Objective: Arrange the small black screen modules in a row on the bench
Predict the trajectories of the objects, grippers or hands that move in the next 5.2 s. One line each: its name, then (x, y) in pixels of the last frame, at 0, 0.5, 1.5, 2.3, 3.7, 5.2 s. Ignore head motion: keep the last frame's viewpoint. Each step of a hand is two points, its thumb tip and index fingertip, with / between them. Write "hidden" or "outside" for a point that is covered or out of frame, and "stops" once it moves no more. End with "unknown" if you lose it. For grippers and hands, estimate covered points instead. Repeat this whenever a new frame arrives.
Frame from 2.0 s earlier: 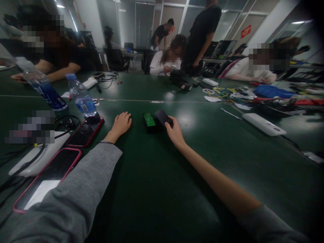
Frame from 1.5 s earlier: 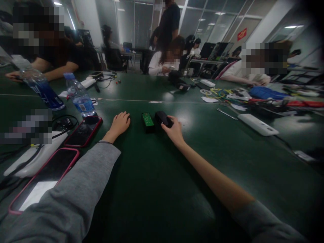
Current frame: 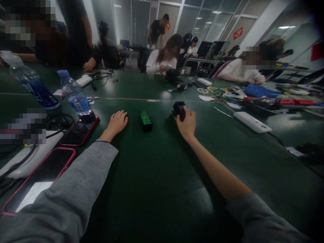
black module casing: (179, 110) (168, 115) stops
black module casing: (146, 123) (146, 123) (146, 118) (148, 116) (157, 115) (155, 116)
right hand: (178, 116)/(184, 106) (168, 120)/(171, 112) (146, 120)/(149, 116) (151, 118)/(153, 117) (156, 119)/(157, 110) (154, 122)/(153, 113)

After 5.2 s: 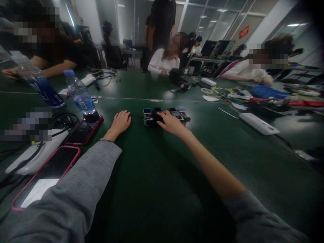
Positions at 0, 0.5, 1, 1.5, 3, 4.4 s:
right hand: (157, 122)/(156, 113) (173, 123)/(169, 113) (178, 115)/(174, 106) (179, 117)/(182, 108) (150, 125)/(147, 116) (172, 122)/(169, 110)

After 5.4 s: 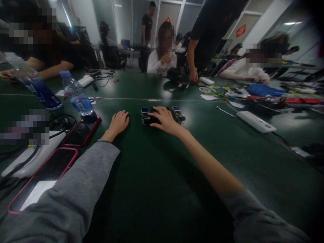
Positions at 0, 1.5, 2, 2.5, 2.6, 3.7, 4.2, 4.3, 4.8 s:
right hand: (152, 124)/(149, 114) (179, 121)/(176, 113) (175, 124)/(170, 116) (181, 121)/(176, 117) (180, 121)/(176, 117) (175, 120)/(172, 119) stops

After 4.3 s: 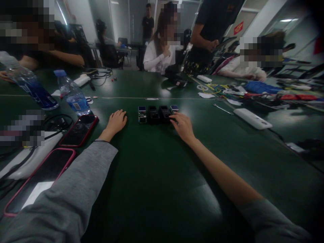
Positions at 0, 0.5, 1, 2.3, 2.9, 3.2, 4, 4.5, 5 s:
right hand: (172, 120)/(169, 117) (171, 120)/(168, 117) (181, 115)/(178, 110) (180, 114)/(181, 114) (177, 118)/(178, 114) (175, 121)/(174, 115) (175, 120)/(175, 115) (182, 115)/(179, 112) (181, 116)/(178, 112)

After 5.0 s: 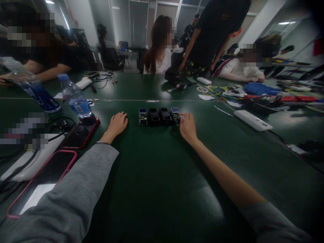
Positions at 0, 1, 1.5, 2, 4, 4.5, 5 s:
black module casing: (166, 116) (166, 116) (166, 116) (166, 116) hidden hidden (218, 149)
green circuit board with screen: (176, 115) (228, 131) (251, 143) (306, 173) hidden hidden hidden
right hand: (182, 118)/(179, 114) (224, 135)/(231, 128) unknown

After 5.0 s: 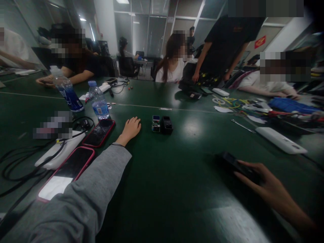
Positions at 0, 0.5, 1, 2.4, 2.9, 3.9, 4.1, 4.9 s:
black module casing: (238, 167) (161, 160) stops
right hand: (228, 170)/(228, 161) (167, 156)/(161, 142) (166, 133)/(166, 128) (168, 133)/(169, 123) (165, 134)/(168, 125) (168, 133)/(170, 125) (171, 130)/(173, 124) (178, 124)/(177, 125)

